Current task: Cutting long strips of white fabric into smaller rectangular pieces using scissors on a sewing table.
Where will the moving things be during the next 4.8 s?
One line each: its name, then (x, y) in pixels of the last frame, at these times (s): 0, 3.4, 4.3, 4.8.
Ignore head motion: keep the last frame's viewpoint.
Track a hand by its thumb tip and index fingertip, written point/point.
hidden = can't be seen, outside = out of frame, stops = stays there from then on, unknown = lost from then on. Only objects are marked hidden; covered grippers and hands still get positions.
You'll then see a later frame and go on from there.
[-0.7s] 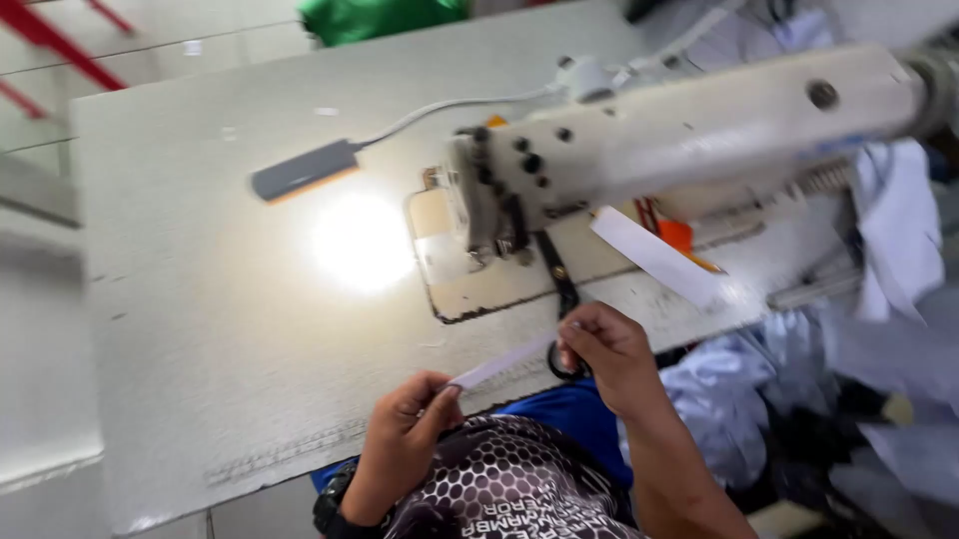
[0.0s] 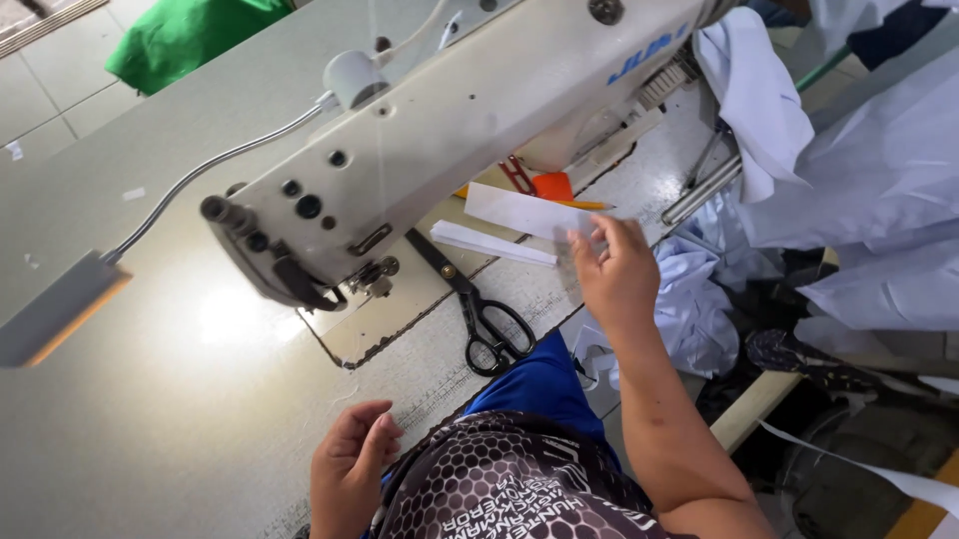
left hand: (384, 421)/(393, 412) (451, 428)/(457, 403) outside outside
right hand: (572, 238)/(588, 220) outside (449, 527)/(445, 517) (457, 461)/(457, 459)

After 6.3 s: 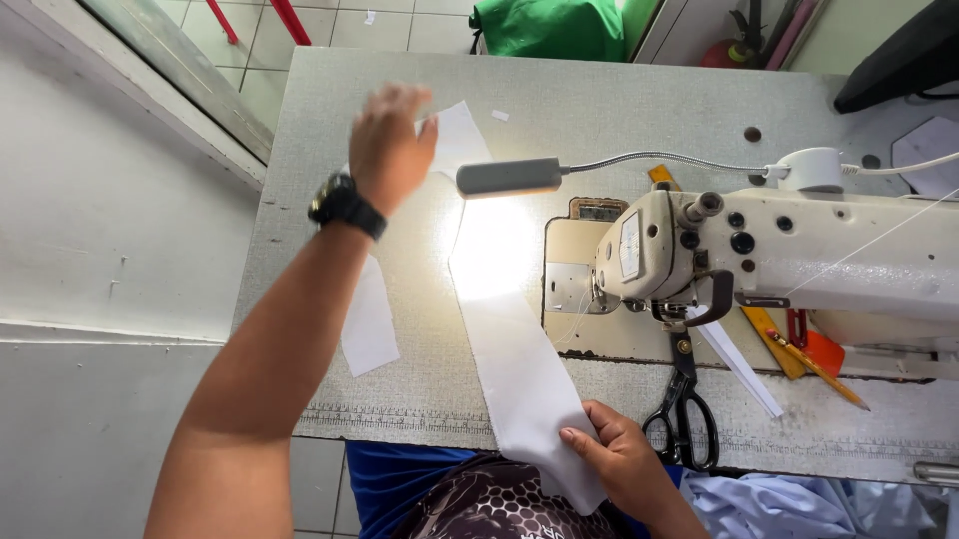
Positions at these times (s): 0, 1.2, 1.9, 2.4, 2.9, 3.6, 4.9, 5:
black tailor scissors: (683, 371) (683, 371) (689, 386) (647, 424) (566, 368) (535, 354) (597, 360) (599, 374)
long irregular white fabric strip: (479, 210) (447, 140) (465, 231) (460, 251) (452, 228) (433, 201) (414, 160) (416, 162)
left hand: (432, 118)/(429, 97) (520, 280)/(497, 221) (482, 384)/(469, 336) (456, 395)/(436, 353) (432, 417)/(418, 371) (423, 427)/(412, 382) (469, 394)/(447, 354) (484, 410)/(455, 368)
right hand: (565, 432)/(555, 425) (689, 452)/(704, 419) (691, 439)/(698, 404) (701, 493)/(670, 437) (608, 414)/(580, 370) (581, 388)/(548, 359) (625, 431)/(616, 377) (631, 447)/(619, 389)

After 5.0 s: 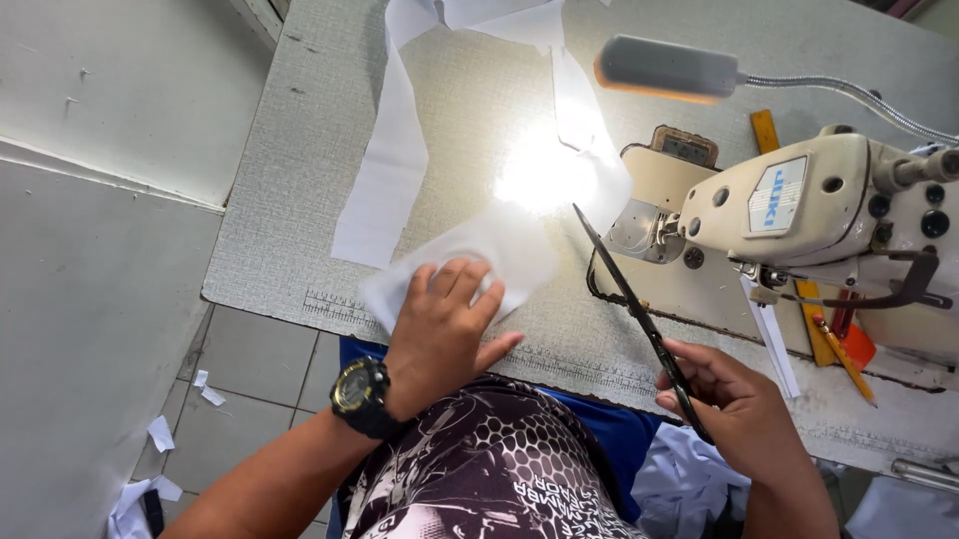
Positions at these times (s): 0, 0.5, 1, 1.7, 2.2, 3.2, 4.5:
black tailor scissors: (646, 326) (621, 372) (585, 413) (569, 403) (560, 389) (548, 374) (573, 342)
long irregular white fabric strip: (517, 24) (585, 141) stops
wide white fabric rectangle: (462, 273) (470, 254) (472, 228) (476, 246) (478, 263) (485, 277) (480, 313)
left hand: (521, 339)/(499, 290) (497, 297)/(490, 255) (502, 296)/(489, 233) (509, 319)/(496, 253) (512, 334)/(501, 268) (517, 348)/(503, 277) (490, 360)/(487, 353)
right hand: (664, 404)/(664, 346) (645, 453)/(638, 392) (601, 492)/(600, 426) (570, 469)/(578, 407) (561, 460)/(570, 399) (547, 443)/(557, 385) (576, 418)/(584, 359)

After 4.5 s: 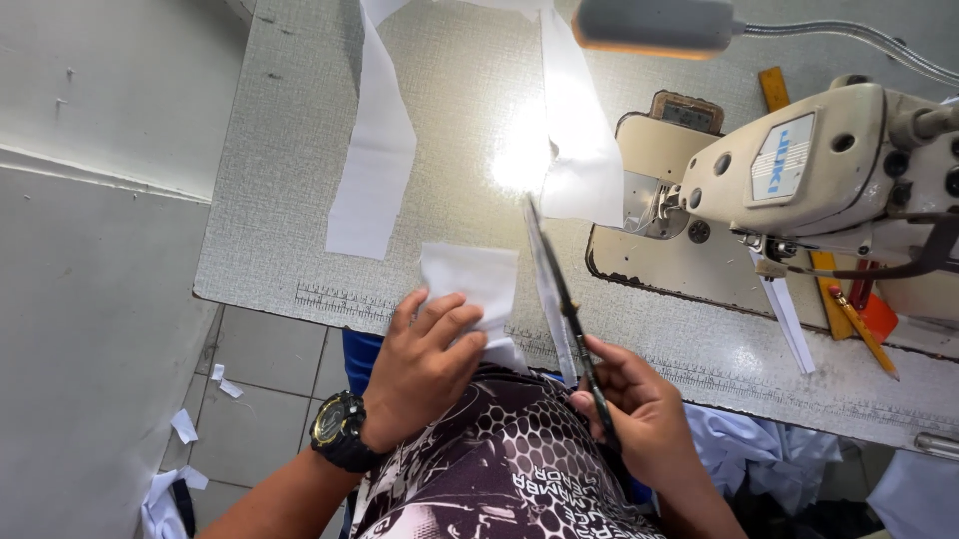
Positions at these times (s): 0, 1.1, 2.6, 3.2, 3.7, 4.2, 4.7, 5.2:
black tailor scissors: (574, 325) (658, 426) (596, 408) (577, 384) (573, 384) (565, 372) (572, 376) (578, 384)
long irregular white fabric strip: (572, 105) (590, 118) (513, 120) (506, 141) (502, 142) stops
wide white fabric rectangle: (472, 299) (609, 291) (695, 281) stops
thin white fabric trimming: (550, 299) (596, 366) (611, 278) stops
left hand: (486, 347)/(483, 339) (593, 236)/(599, 191) (504, 294)/(489, 216) (510, 296)/(489, 216) (512, 307)/(494, 227) (520, 327)/(502, 246) (519, 332)/(502, 247) (528, 310)/(515, 315)
right hand: (578, 403)/(585, 342) (666, 513)/(676, 443) (606, 480)/(604, 411) (577, 458)/(588, 391) (574, 454)/(585, 388) (560, 436)/(573, 372) (574, 451)/(580, 387) (580, 454)/(588, 389)

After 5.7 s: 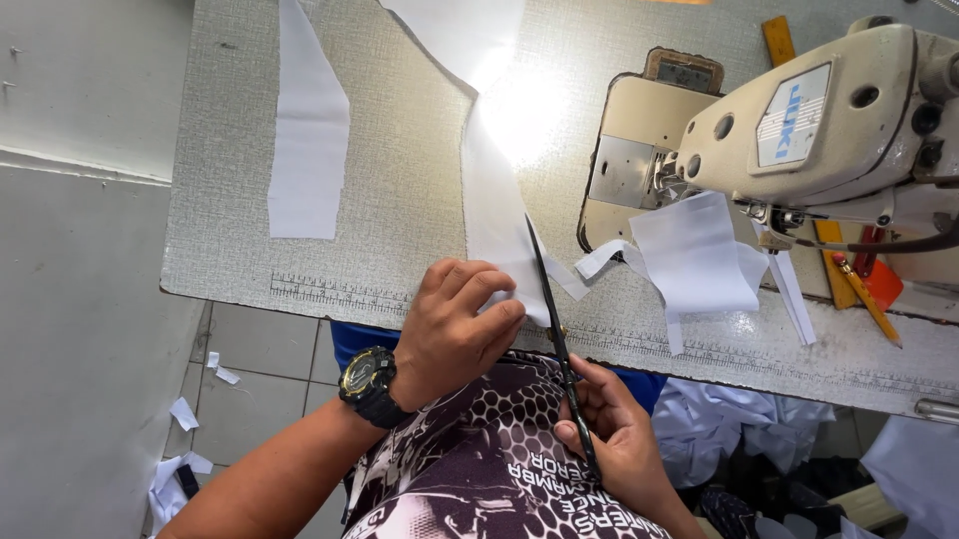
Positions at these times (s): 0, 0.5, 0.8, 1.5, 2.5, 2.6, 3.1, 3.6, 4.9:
black tailor scissors: (560, 350) (561, 346) (559, 338) (598, 404) (553, 379) (553, 380) (548, 366) (539, 347) (627, 370)
long irregular white fabric strip: (487, 120) (490, 124) (493, 130) (475, 100) (468, 111) (469, 112) (473, 112) (465, 116) (473, 121)
left hand: (524, 310)/(514, 313) (525, 311)/(514, 315) (527, 320)/(515, 324) (474, 248)/(476, 207) (510, 287)/(501, 288) (512, 285)/(503, 289) (510, 293)/(498, 301) (499, 303)/(494, 311) (520, 256)/(485, 208)
right hand: (558, 422)/(569, 356) (557, 421)/(571, 354) (552, 411)/(567, 345) (617, 483)/(616, 406) (557, 453)/(564, 381) (555, 451)/(564, 379) (551, 434)/(558, 365) (542, 421)/(550, 352) (641, 442)/(645, 374)

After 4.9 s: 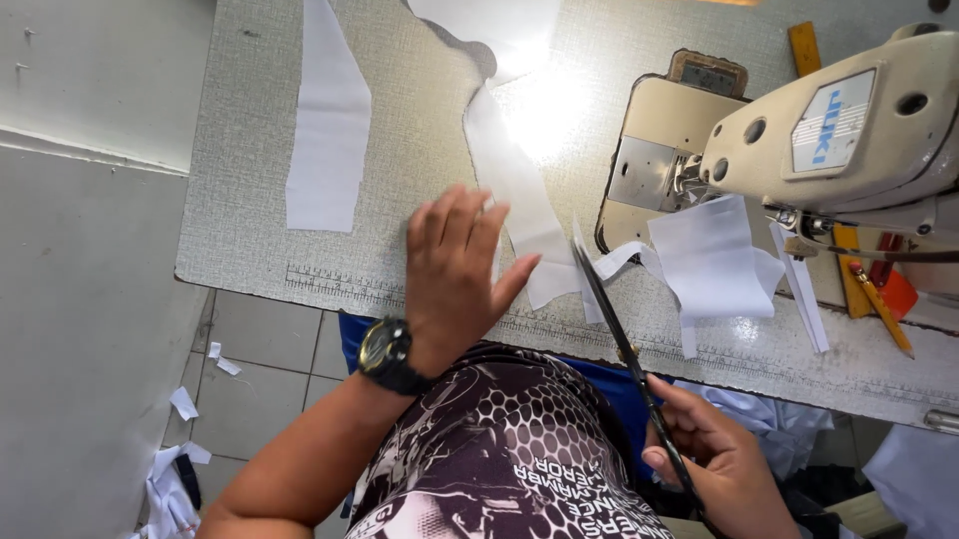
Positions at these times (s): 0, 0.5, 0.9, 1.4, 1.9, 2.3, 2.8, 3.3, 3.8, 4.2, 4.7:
black tailor scissors: (637, 374) (655, 383) (609, 344) (584, 337) (571, 332) (566, 322) (617, 273) (624, 354) (621, 249) (598, 230) (561, 202)
long irregular white fabric strip: (494, 120) (500, 103) (492, 105) (485, 98) (487, 94) (484, 89) (460, 72) (445, 69) (445, 69) (445, 69) (409, 60)
small white fabric piece: hidden hidden hidden hidden hidden (443, 299) (424, 312) (316, 288) (329, 201) (317, 185) (232, 306)
left hand: (537, 257)/(503, 207) (484, 273)/(472, 182) (442, 323)/(463, 226) (442, 325)/(461, 226) (442, 325)/(461, 225) (445, 329)/(448, 207) (429, 291)/(418, 286) (302, 267)/(288, 250) (245, 191)/(231, 163) (342, 228)/(342, 223) (199, 261)/(203, 272)
right hand: (650, 446)/(655, 379) (679, 447)/(661, 375) (646, 409)/(616, 341) (621, 399)/(590, 338) (607, 397)/(579, 334) (600, 390)/(575, 325) (641, 361)/(638, 285) (663, 436)/(629, 354) (633, 336)/(639, 262) (596, 302)/(607, 234) (557, 287)/(571, 220)

